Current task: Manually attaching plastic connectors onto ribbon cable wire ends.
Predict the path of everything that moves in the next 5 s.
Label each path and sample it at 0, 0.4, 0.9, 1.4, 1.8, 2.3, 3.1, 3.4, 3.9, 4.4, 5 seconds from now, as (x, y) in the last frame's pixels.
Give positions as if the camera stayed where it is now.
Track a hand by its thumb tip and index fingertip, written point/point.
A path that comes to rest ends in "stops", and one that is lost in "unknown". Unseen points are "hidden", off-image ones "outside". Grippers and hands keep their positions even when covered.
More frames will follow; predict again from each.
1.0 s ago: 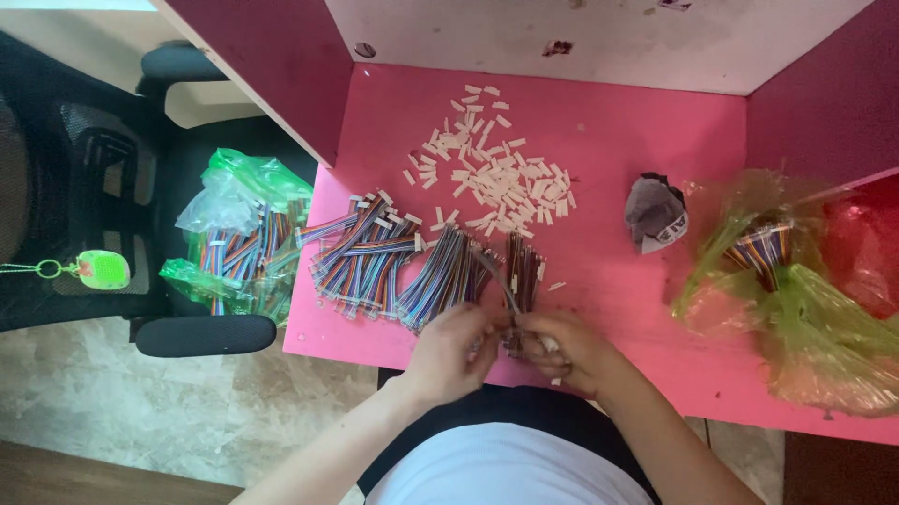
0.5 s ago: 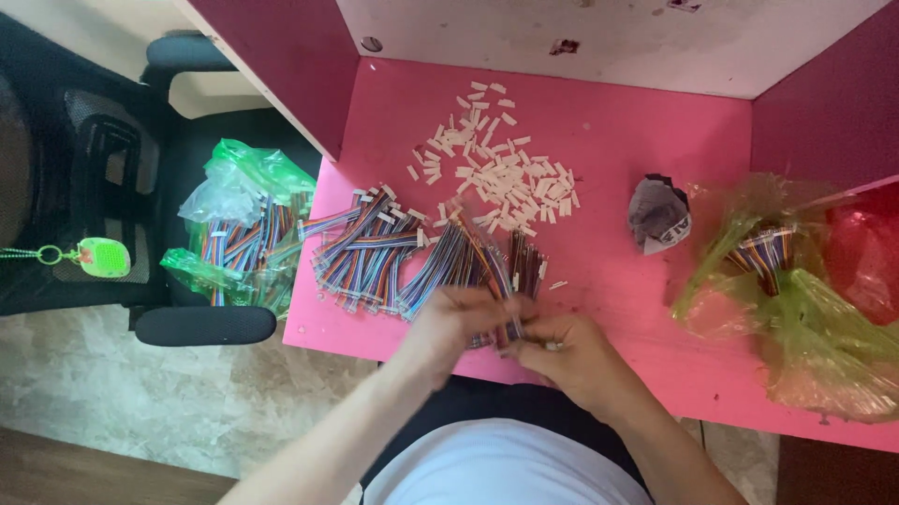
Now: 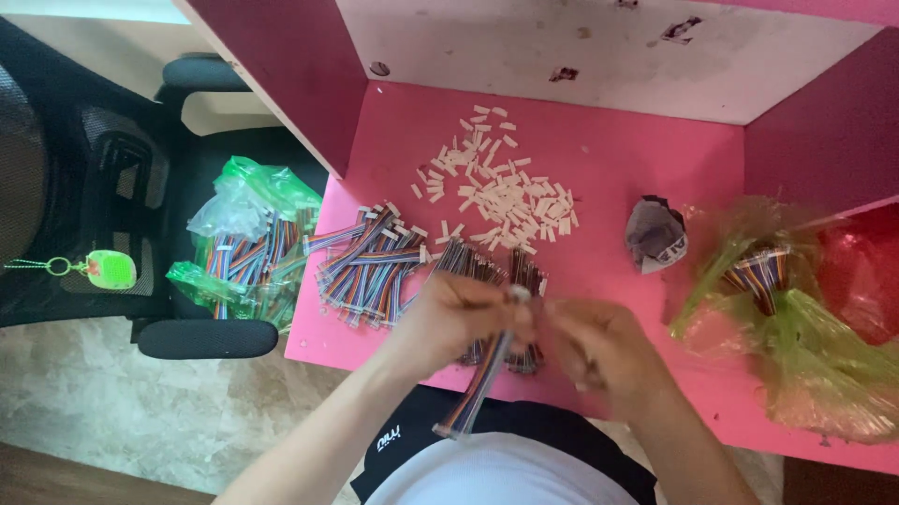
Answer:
multicolored ribbon cable: (486, 368) (489, 381) (473, 371) (473, 368) (461, 374) (482, 375) (448, 351) (451, 350) (450, 346) (447, 351) (463, 351)
small white plastic connector: hidden hidden hidden hidden hidden (542, 329) (529, 331) (530, 331) (525, 324) (521, 329) (514, 326)
handful of white plastic connectors: hidden hidden hidden hidden hidden (560, 324) hidden hidden (581, 324) (570, 318) (565, 332)
left hand: (516, 304)/(526, 307) (530, 330)/(538, 334) (525, 320)/(535, 328) (520, 318)/(533, 328) (519, 330)/(530, 338) (531, 346)/(542, 346) (505, 340)/(508, 351) (510, 340)/(510, 353) (512, 337)/(507, 347) (513, 346)/(507, 352) (499, 336)/(494, 356)
right hand: (550, 317)/(528, 330) (556, 296)/(526, 307) (561, 295)/(530, 305) (561, 304)/(543, 321) (537, 313)/(522, 313) (561, 298)/(536, 287) (546, 329)/(528, 323) (547, 330)/(526, 321) (540, 324)/(527, 317) (535, 329)/(527, 328) (518, 333)/(511, 325)

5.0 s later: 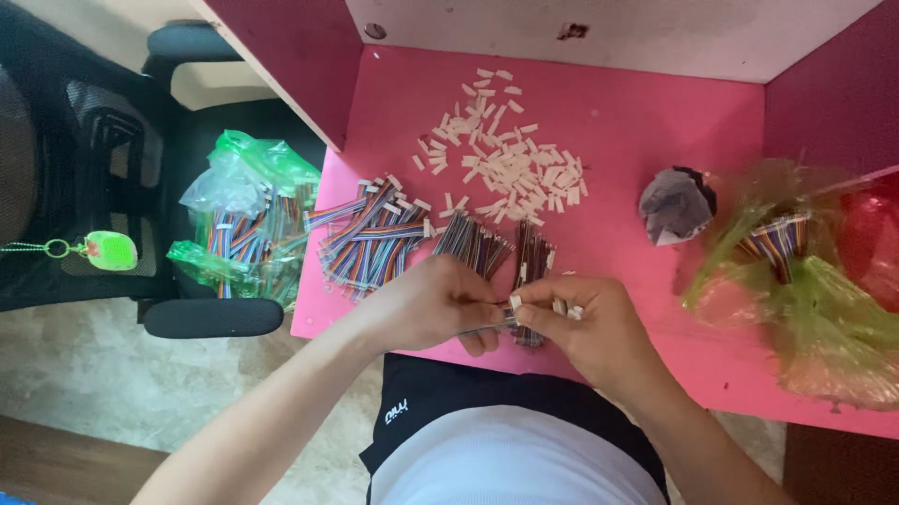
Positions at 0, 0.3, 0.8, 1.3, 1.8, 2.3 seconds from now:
multicolored ribbon cable: (464, 330) (485, 299) (478, 303) (378, 234) hidden hidden
multicolored ribbon cable: hidden hidden hidden hidden (540, 291) (555, 265)
left hand: (500, 314)/(495, 334) (505, 305)/(494, 321) (501, 310)/(487, 316) (405, 226)/(404, 215) (533, 341)/(523, 353) (540, 317)/(538, 329)
right hand: (520, 311)/(512, 302) (532, 297)/(524, 285) (518, 296)/(510, 292) (592, 251)/(581, 266) (553, 327)/(568, 350) (565, 316)/(555, 328)

